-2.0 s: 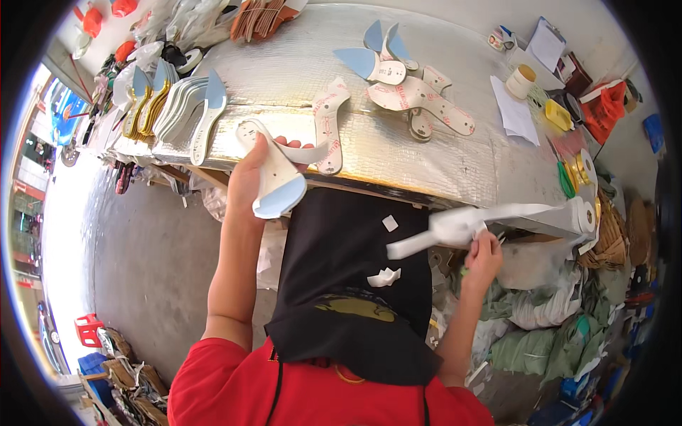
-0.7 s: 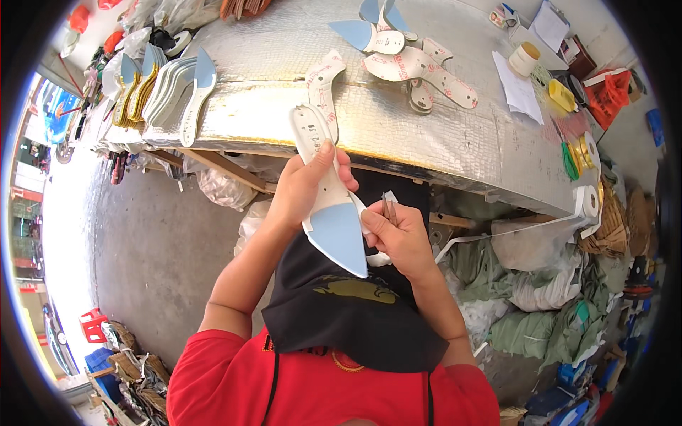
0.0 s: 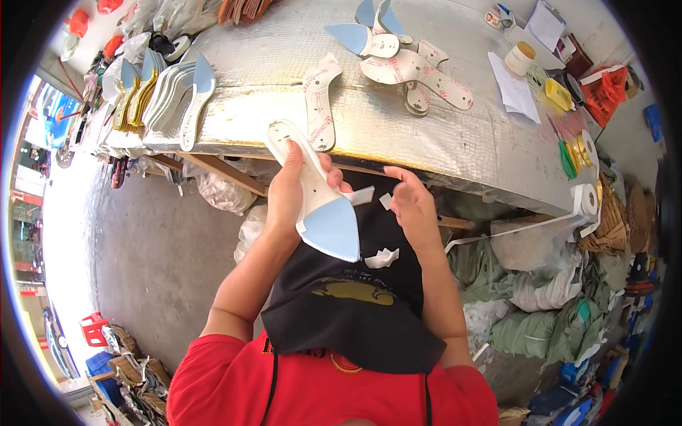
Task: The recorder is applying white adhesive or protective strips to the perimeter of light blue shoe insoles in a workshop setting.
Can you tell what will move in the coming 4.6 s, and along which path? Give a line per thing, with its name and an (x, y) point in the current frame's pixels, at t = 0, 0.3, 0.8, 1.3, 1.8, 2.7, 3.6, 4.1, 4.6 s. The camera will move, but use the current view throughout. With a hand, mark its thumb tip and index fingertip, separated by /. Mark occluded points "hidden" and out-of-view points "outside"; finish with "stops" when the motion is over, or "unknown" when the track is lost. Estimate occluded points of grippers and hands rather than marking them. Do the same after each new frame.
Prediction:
white insole with light blue toe: (317, 192) (314, 189) (322, 199) (320, 197) (313, 196) (330, 210) (347, 237) (353, 220) (362, 199)
small green-handled thread snips: (369, 230) (364, 243) (368, 222) (372, 201) (354, 251) (378, 196) (384, 214) (387, 223) (393, 196)
left hand: (292, 142)/(327, 165) (284, 145)/(320, 162) (287, 151)/(324, 171) (284, 158)/(320, 173) (283, 156)/(313, 171) (332, 183)/(347, 196) (349, 168)/(366, 187) (320, 149)/(364, 161) (314, 169)/(272, 126)
right hand: (398, 178)/(386, 178) (368, 202)/(349, 210) (365, 194)/(351, 202) (386, 199)/(363, 192) (363, 208)/(349, 215) (355, 203)/(361, 216) (360, 209)/(358, 217) (361, 225)/(351, 223) (371, 199)/(363, 199)

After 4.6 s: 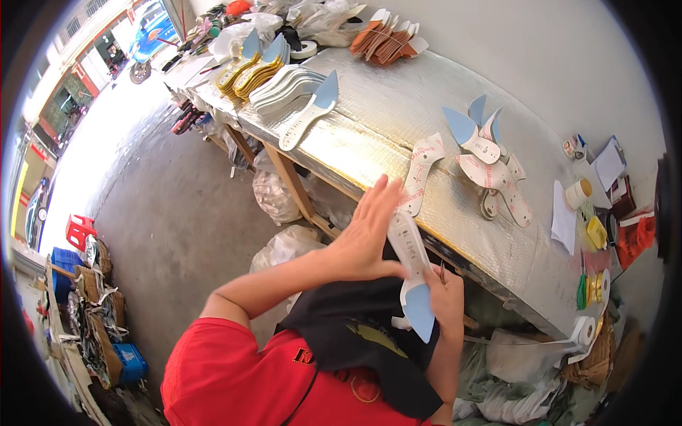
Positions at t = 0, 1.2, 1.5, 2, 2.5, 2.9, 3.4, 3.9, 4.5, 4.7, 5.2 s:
white insole with light blue toe: (412, 266) (317, 111) stops
white tape strip from a roll: hidden (541, 343) (555, 345) (550, 354) (471, 343) (496, 323) (471, 320) (485, 327) (491, 328) (491, 331) (488, 311)
small green-handled thread snips: (441, 275) hidden hidden hidden hidden hidden hidden hidden (436, 309) (434, 306) (435, 299)
left hand: (407, 229)/(389, 178) (378, 154)/(380, 137) (436, 341)/(477, 300) (431, 345)/(428, 348) (412, 272)/(423, 277) (410, 245)/(430, 238) (425, 259)/(426, 262) (422, 278)/(415, 292) (422, 279)/(412, 293) (417, 276)/(407, 288) (411, 284)/(398, 294)
right hand: (424, 270)/(416, 267) (532, 337)/(530, 332) (511, 334)/(511, 323) (543, 351)/(544, 339) (555, 401)/(552, 400) (482, 382)/(472, 386) (466, 313)/(458, 315) (433, 290)/(420, 295) (436, 288)/(422, 303) (433, 288)/(420, 302) (435, 282)/(423, 298)

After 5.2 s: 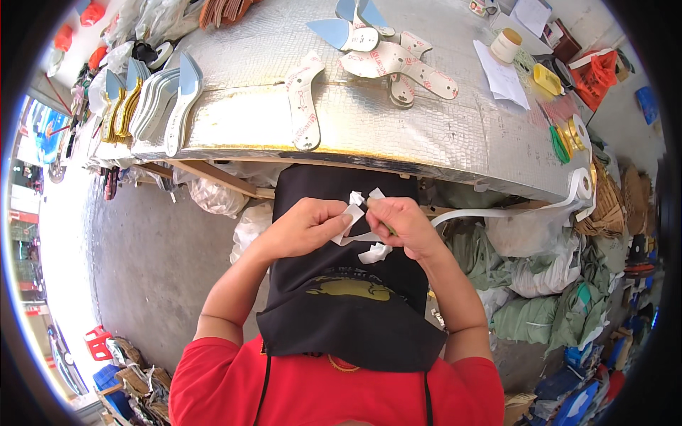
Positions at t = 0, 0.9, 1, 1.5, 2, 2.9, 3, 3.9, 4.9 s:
white insole with light blue toe: (303, 100) (287, 100) (300, 121) (342, 174) (341, 176) (329, 149) (333, 149) (359, 174) (310, 122)
white tape strip from a roll: (439, 219) (458, 214) (455, 217) (465, 223) (464, 219) (457, 219) (457, 222) (458, 225) (452, 226)
small green-handled thread snips: (385, 222) (433, 179) (416, 184) (389, 183) (386, 186) (364, 230) (361, 234) (400, 169) (322, 252)
left hand: (348, 219)/(343, 234) (294, 98)/(290, 90) (313, 120)/(319, 114) (355, 156)/(365, 141) (351, 160)/(365, 160) (340, 159)/(357, 164) (342, 161)/(355, 165) (370, 190)/(379, 195) (322, 128)/(337, 138)
right hand: (374, 204)/(372, 226) (415, 171)/(408, 167) (401, 170)/(394, 168) (378, 171)/(378, 159) (374, 177)/(376, 159) (359, 212)/(363, 210) (362, 223)/(361, 215) (373, 174)/(367, 165) (331, 240)/(332, 216)

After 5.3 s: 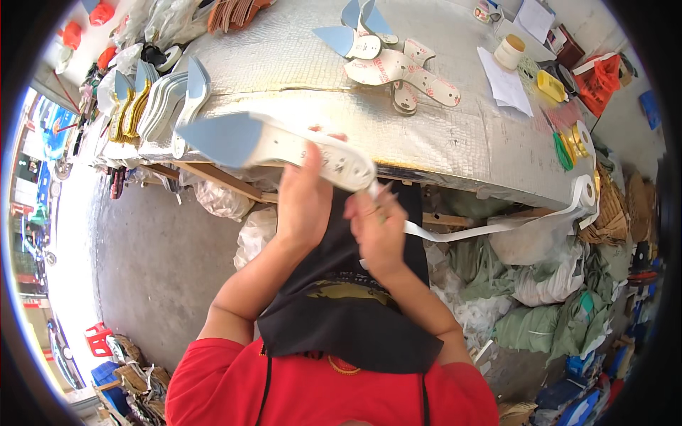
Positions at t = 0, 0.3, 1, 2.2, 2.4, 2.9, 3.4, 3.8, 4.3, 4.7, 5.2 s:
white insole with light blue toe: (282, 147) (340, 187) (339, 214) (334, 205) (333, 205) (337, 191) (301, 155) (295, 162) (286, 167) (289, 175) (323, 199)
white tape strip from a roll: (458, 235) (484, 230) (473, 217) (472, 217) (471, 212) (485, 223) (449, 116) (447, 118) (434, 126) stops
small green-handled thread snips: (380, 204) (418, 179) (365, 213) (386, 222) (395, 224) (400, 210) (540, 97) (370, 199) (359, 173) (351, 153) hidden
left hand: (303, 143)/(323, 132) (343, 189)/(333, 176) (351, 189)/(357, 185) (334, 151)/(350, 169) (333, 152)/(349, 168) (318, 149)/(350, 179) (258, 118)/(283, 125) (257, 126)/(285, 141) (245, 136)/(274, 152) (256, 143)/(293, 168) (320, 181)/(333, 204)
right hand: (359, 191)/(349, 202) (402, 175)/(392, 182) (367, 204)/(374, 186) (364, 229)/(364, 238) (369, 228)/(378, 245) (387, 202)/(389, 214) (520, 101)/(516, 102) (369, 163)/(354, 185) (335, 145)/(319, 167) (337, 157)/(338, 177) (358, 177)/(355, 194)

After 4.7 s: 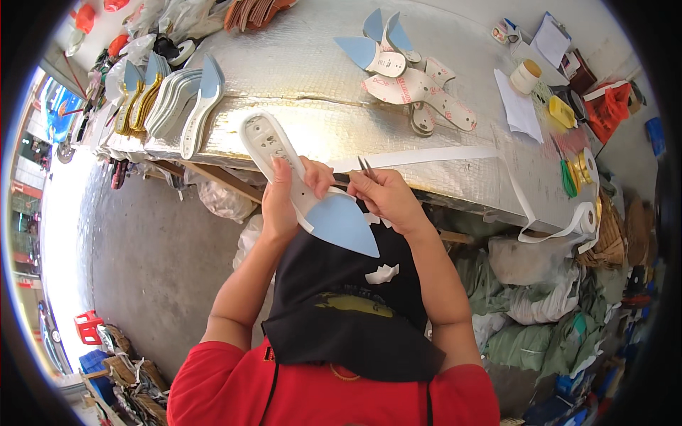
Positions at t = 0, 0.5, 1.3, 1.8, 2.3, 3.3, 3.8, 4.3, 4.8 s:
white insole with light blue toe: (306, 192) (339, 219) (341, 244) (354, 228) (201, 100) (290, 96) stops
white insole with light blue toe: (422, 91) (422, 91) (422, 91) (422, 91) (422, 91) (422, 91) (422, 91) (393, 100) (349, 100)
white insole with light blue toe: (374, 58) (374, 58) (374, 58) (374, 58) (374, 58) (374, 58) (376, 62) (391, 29) (356, 50)
white tape strip from a roll: (453, 153) (453, 153) (453, 153) (453, 153) (426, 155) (485, 158) (499, 199) (511, 237) (509, 239)
small green-handled thread snips: (368, 171) hidden hidden hidden hidden (442, 210) (427, 236) (470, 204) (442, 207)
left hand: (275, 156)/(310, 184) (338, 201)/(347, 222) (319, 176)/(340, 193) (317, 230)/(314, 196) (214, 117)/(191, 118) (302, 103)/(280, 88) (392, 41)/(373, 48) (396, 38)/(357, 19) (350, 83)/(344, 70)
right hand: (353, 175)/(353, 195) (373, 196)/(368, 212) (349, 248)/(345, 247) (365, 225)/(371, 230) (383, 165)/(377, 150) (424, 213)/(427, 198) (411, 231)/(402, 231) (454, 195)/(441, 195) (429, 198)/(420, 196)

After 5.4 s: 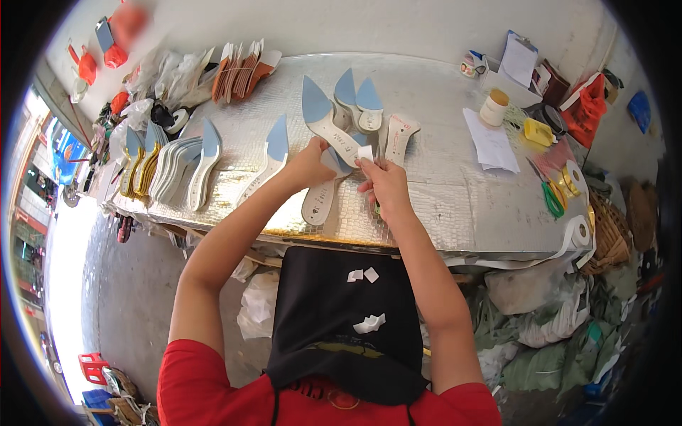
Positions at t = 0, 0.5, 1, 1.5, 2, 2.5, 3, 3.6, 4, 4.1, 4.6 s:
white insole with light blue toe: (325, 185) (331, 182) (335, 226) (335, 273) (335, 282) (337, 280) (344, 275) (346, 265) (332, 262) (339, 266) (349, 273)
white tape strip from a roll: (469, 262) (477, 266) (477, 273) (462, 287) (449, 283) (447, 286) (447, 289) (450, 290) (448, 298) (448, 300) (447, 294)
small green-handled thread snips: (377, 197) (375, 111) (388, 185) (398, 264) (382, 277) (376, 281) hidden hidden hidden hidden (380, 261)
left hand: (336, 174)/(326, 146) (330, 176)/(330, 145) (336, 218)/(345, 203) (339, 244)/(355, 250) (338, 253)/(354, 252) (333, 247)/(351, 258) (340, 248)/(350, 248) (345, 265)/(357, 255) (345, 260)/(350, 265) (352, 266)/(354, 273) (355, 275)/(363, 283)
right hand: (363, 158)/(359, 165) (354, 114)/(351, 121) (411, 195)/(404, 195) (387, 254)/(388, 247) (369, 267)/(371, 253) (364, 273)/(364, 255) (357, 282)/(351, 284) (358, 272)/(354, 274) (374, 267)/(374, 258) (378, 251)/(374, 243) (359, 260)/(357, 268)

